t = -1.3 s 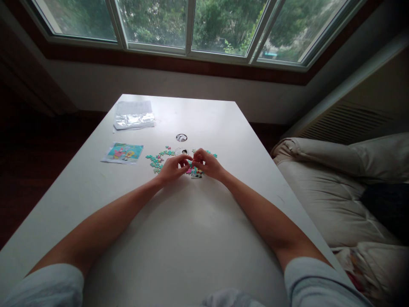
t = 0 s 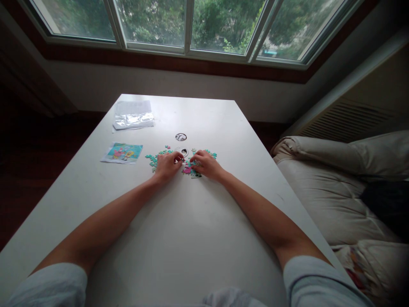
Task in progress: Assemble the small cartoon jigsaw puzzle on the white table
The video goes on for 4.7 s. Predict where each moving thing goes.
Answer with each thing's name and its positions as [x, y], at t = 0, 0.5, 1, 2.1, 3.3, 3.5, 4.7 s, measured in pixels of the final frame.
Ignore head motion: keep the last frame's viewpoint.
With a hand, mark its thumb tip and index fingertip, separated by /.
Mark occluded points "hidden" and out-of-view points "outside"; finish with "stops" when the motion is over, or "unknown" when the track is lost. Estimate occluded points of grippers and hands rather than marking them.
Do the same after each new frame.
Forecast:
pink and teal jigsaw piece: [167, 147] [167, 147] [167, 147] hidden [169, 145] [171, 145] [186, 164]
left hand: [181, 161]/[184, 160] [183, 163]/[184, 161] [183, 163]/[185, 162] [178, 156]/[181, 156] [169, 146]/[170, 144] [170, 146]/[172, 142] [186, 164]/[185, 163]

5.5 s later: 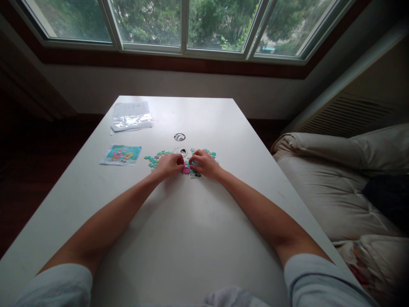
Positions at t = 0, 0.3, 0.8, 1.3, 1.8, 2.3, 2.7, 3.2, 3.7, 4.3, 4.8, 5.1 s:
pink and teal jigsaw piece: [183, 165] [183, 164] [183, 165] [156, 155] hidden hidden hidden hidden hidden hidden hidden hidden
left hand: [182, 166]/[183, 165] [182, 167]/[183, 166] [183, 165]/[183, 165] [155, 153]/[154, 153] [157, 157]/[155, 156] [159, 158]/[158, 156] [158, 157]/[159, 154] [158, 156]/[158, 156] stops

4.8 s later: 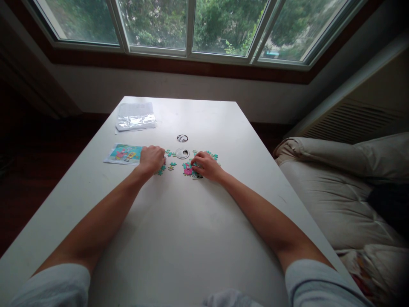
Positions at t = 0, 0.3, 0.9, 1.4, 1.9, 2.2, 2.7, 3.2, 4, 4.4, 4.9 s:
teal jigsaw piece with magenta patch: hidden hidden hidden [165, 160] [165, 158] [167, 158] [169, 156] [174, 154] [185, 164] [183, 168] [182, 169]
left hand: [164, 158]/[162, 158] [164, 158]/[162, 158] [164, 160]/[161, 159] [166, 161]/[162, 160] [162, 161]/[166, 160] [166, 160]/[168, 160] [169, 158]/[168, 159] [174, 155]/[173, 156] [178, 167]/[187, 166] [184, 170]/[186, 168] [182, 170]/[182, 169]

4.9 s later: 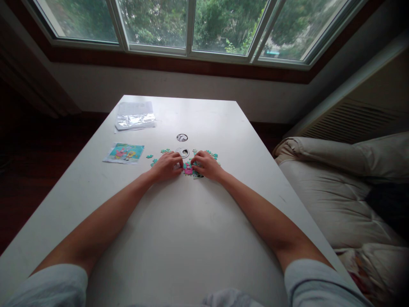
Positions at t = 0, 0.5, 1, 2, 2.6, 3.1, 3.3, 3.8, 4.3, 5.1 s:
turquoise jigsaw piece: hidden hidden hidden [206, 153] [207, 154] [205, 155] [204, 156] [200, 158] [186, 167] hidden
left hand: [181, 169]/[182, 168] [183, 169]/[182, 168] [182, 169]/[184, 170] [183, 170]/[185, 168] [183, 169]/[183, 168] [177, 162]/[184, 164] [177, 159]/[181, 162] [176, 159]/[180, 162] [162, 149]/[167, 150] [168, 167]/[170, 167]
right hand: [193, 167]/[191, 165] [192, 166]/[191, 165] [193, 167]/[191, 165] [218, 147]/[216, 147] [207, 155]/[205, 152] [204, 158]/[202, 155] [204, 158]/[202, 156] [201, 161]/[200, 160] [189, 171]/[184, 170] [192, 164]/[191, 165]

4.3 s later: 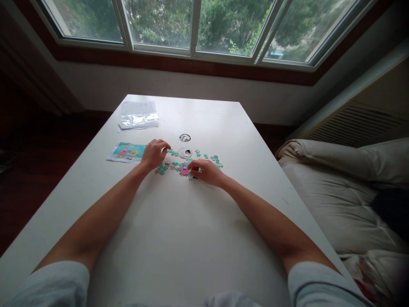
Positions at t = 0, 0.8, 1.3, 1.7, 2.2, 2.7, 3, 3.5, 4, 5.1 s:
left hand: [166, 149]/[171, 150] [172, 167]/[174, 167] [172, 171]/[173, 171] [173, 168]/[175, 168] [171, 163]/[170, 164] [170, 161]/[172, 161] [172, 160]/[174, 159] [171, 160]/[171, 162] [171, 165]/[171, 164] [174, 160]/[175, 161]

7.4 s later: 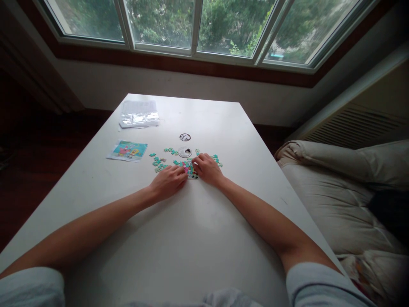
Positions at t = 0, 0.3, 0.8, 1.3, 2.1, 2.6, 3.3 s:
left hand: [184, 180]/[186, 179] [184, 185]/[188, 181] [180, 184]/[188, 180] [170, 162]/[172, 159] [166, 161]/[167, 163] [171, 165]/[168, 165] [181, 173]/[184, 169]

